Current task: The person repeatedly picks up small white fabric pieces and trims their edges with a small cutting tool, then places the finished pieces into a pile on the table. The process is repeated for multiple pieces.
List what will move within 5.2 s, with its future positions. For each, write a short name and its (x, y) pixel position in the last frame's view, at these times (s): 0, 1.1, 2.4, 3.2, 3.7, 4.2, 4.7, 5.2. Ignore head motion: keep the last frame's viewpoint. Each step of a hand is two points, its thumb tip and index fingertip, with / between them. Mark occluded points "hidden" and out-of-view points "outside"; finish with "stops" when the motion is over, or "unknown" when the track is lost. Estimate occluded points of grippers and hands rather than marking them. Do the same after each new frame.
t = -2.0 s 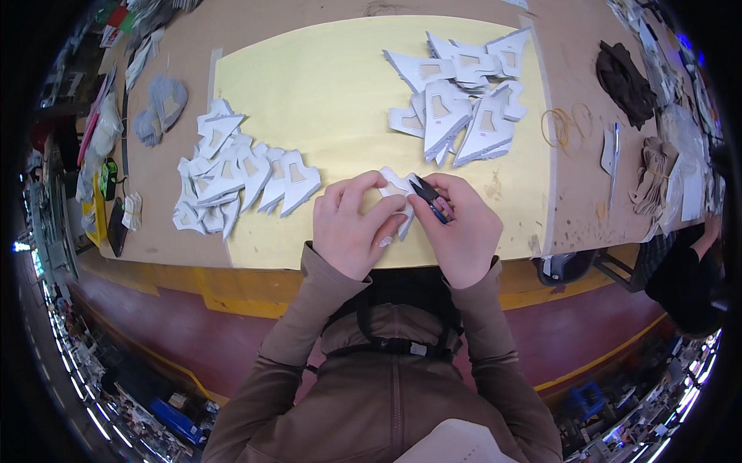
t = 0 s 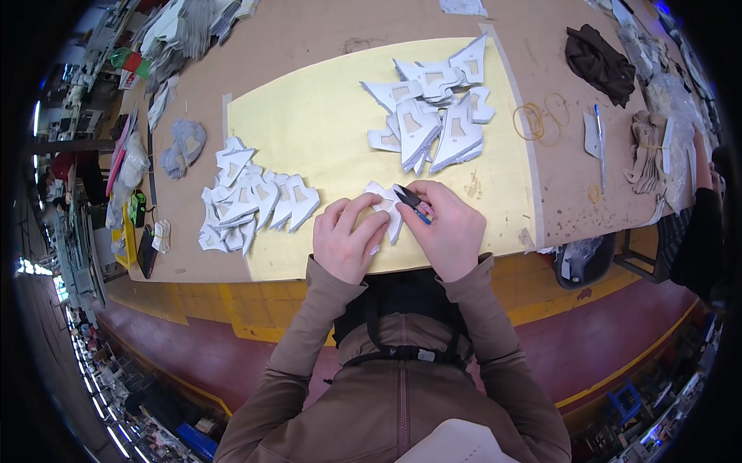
black thread snips: (413, 204) (413, 203) (414, 201) (445, 203) (445, 203) (426, 222) (412, 229) (410, 231)
white fabric piece with cutout: (386, 208) (386, 207) (386, 208) (372, 200) (390, 213) (274, 215) stops
left hand: (380, 229)/(384, 215) (382, 228)/(386, 213) (384, 226)/(386, 212) (396, 219)/(384, 184) (387, 212)/(384, 179) (303, 213)/(287, 187) (390, 236)/(385, 228) (357, 221)/(351, 218)
right hand: (403, 207)/(414, 191) (402, 207)/(414, 190) (404, 206)/(415, 191) (421, 205)/(432, 189) (424, 205)/(432, 188) (420, 223)/(420, 213) (420, 232)/(412, 222) (417, 228)/(415, 220)

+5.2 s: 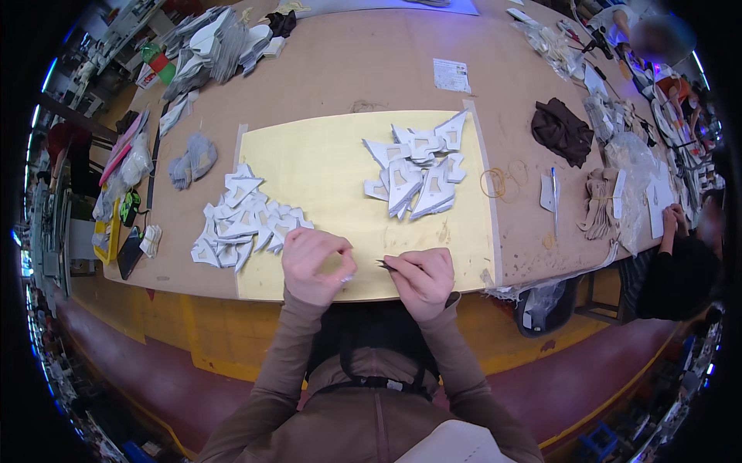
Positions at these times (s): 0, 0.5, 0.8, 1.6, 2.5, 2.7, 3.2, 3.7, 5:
black thread snips: (388, 266) (446, 260) (443, 259) (418, 279) (415, 280) (411, 283) (414, 284) (408, 277) (417, 309)
white fabric piece with cutout: (402, 183) (406, 182) (406, 216) (395, 249) (399, 252) (401, 250) (402, 252) (403, 250) (398, 261)
left hand: (346, 252)/(342, 249) (401, 198)/(399, 161) (392, 220)/(400, 186) (381, 271)/(383, 254) (388, 279)/(391, 260) (387, 278)/(390, 259) (391, 280)/(392, 259) (392, 281)/(390, 259) (390, 270)/(390, 258)
right hand: (394, 265)/(394, 256) (448, 253)/(450, 231) (447, 254)/(445, 231) (405, 275)/(411, 253) (403, 277)/(408, 256) (401, 281)/(406, 259) (402, 284)/(407, 259) (401, 283)/(408, 260) (409, 280)/(399, 264)

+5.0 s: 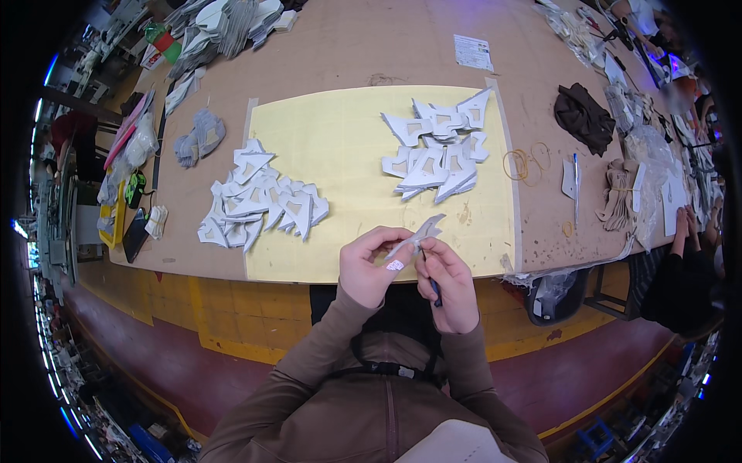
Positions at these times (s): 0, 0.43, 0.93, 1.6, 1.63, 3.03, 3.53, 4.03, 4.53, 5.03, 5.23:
black thread snips: (435, 289) (415, 264) (461, 230) (468, 229) (467, 229) (447, 261) (446, 257) (447, 266) (457, 251) (466, 238) (467, 243)
white fabric piece with cutout: (417, 238) (416, 228) (276, 212) hidden hidden hidden hidden hidden hidden hidden hidden
white fabric piece with cutout: hidden hidden hidden hidden hidden (429, 235) (429, 234) (422, 236) (396, 218) (337, 186) (337, 186)
left hand: (409, 248)/(408, 235) (402, 234)/(400, 225) (283, 209)/(276, 197) (429, 200)/(425, 159) (430, 205)/(425, 165) (416, 247)/(406, 206) (418, 250)/(406, 215) (412, 239)/(395, 209) (387, 223)/(376, 201) (399, 203)/(390, 165) (415, 214)/(419, 174)
right hand: (428, 259)/(418, 241) (412, 268)/(405, 253) (451, 240)/(457, 207) (456, 228)/(467, 205) (456, 228)/(467, 206) (436, 257)/(442, 239) (436, 257)/(443, 238) (430, 258)/(429, 243) (405, 274)/(392, 249) (451, 237)/(459, 213) (452, 242)/(460, 220)

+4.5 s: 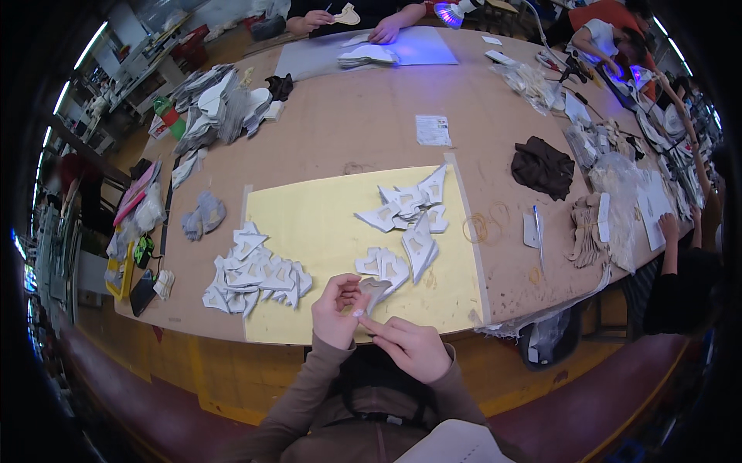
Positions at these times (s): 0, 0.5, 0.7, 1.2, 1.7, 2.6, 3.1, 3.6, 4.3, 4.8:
black thread snips: (429, 315) (437, 303) (439, 308) (428, 328) (415, 327) (410, 326) (414, 345) (373, 337) (430, 328) (411, 324)
white fabric piece with cutout: (372, 292) (319, 274) stops
white fabric piece with cutout: (393, 270) (393, 270) (395, 274) (408, 296) (399, 302) (403, 301) (403, 300) (352, 287) (323, 263) (323, 263)
white fabric piece with cutout: (369, 262) (369, 262) (369, 262) (369, 262) (369, 262) (369, 262) (369, 262) (369, 262) (407, 287) (396, 297)
left hand: (365, 297)/(355, 278) (375, 279)/(365, 247) (392, 287)/(391, 253) (392, 302)/(403, 284) (391, 320)/(393, 303) (393, 323)/(396, 309) (390, 315)/(393, 303) (339, 296)/(334, 283) (401, 293)/(400, 286) (391, 316)/(389, 313)
right hand: (384, 339)/(370, 318) (424, 304)/(430, 283) (425, 308)/(431, 289) (413, 327)/(415, 310) (403, 324)/(406, 306) (403, 322)/(404, 305) (408, 324)/(402, 311) (384, 340)/(370, 319) (419, 330)/(417, 309) (404, 321)/(404, 298)

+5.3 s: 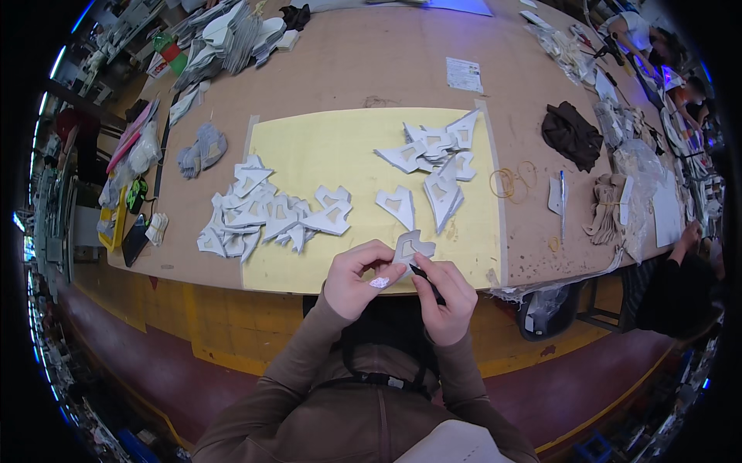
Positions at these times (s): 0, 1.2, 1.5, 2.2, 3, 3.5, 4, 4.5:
black thread snips: (427, 281) (433, 280) (404, 274) (465, 248) (458, 246) (459, 247) (457, 248) (453, 251)
white fabric piece with cutout: (412, 249) (414, 239) (403, 237) (301, 195) stops
white fabric piece with cutout: (397, 205) (397, 205) (397, 205) (397, 205) (406, 205) (408, 205) (411, 211) (416, 216)
left hand: (401, 270)/(398, 265) (407, 248)/(404, 241) (399, 245)/(394, 238) (335, 217)/(319, 191) (412, 227)/(410, 209) (412, 226)/(410, 208) (401, 219)/(401, 205) (401, 221)/(398, 205)
right hand: (417, 275)/(419, 253) (426, 269)/(423, 252) (400, 279)/(392, 261) (454, 249)/(458, 229) (448, 249)/(451, 230) stops

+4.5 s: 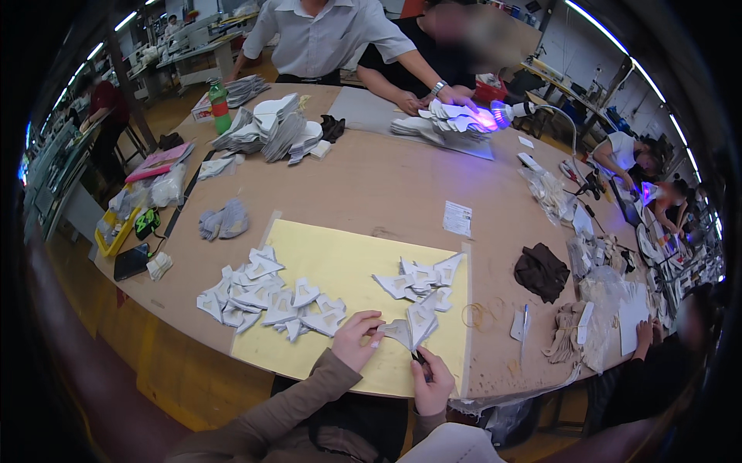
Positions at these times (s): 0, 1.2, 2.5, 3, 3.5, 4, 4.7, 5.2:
black thread snips: (422, 365) (436, 352) (382, 325) (399, 340) (395, 338) (392, 336) (388, 334) (398, 380)
white fabric piece with cutout: (397, 332) (404, 343) (337, 292) (377, 312) (375, 310) (372, 309) (374, 305) (363, 299)
left hand: (382, 334)/(382, 321) (403, 349)/(401, 346) (334, 306)/(339, 296) (377, 335)/(376, 303) (375, 335)/(374, 304) (373, 331)/(372, 302) (371, 327)/(374, 298) (363, 319)/(363, 292)
right hand: (414, 364)/(420, 350) (418, 344)/(420, 345) (371, 329)/(372, 303) (389, 343)/(397, 319) (385, 341)/(393, 318) (381, 338)/(389, 317) (384, 337)/(378, 314) (381, 349)/(376, 330)

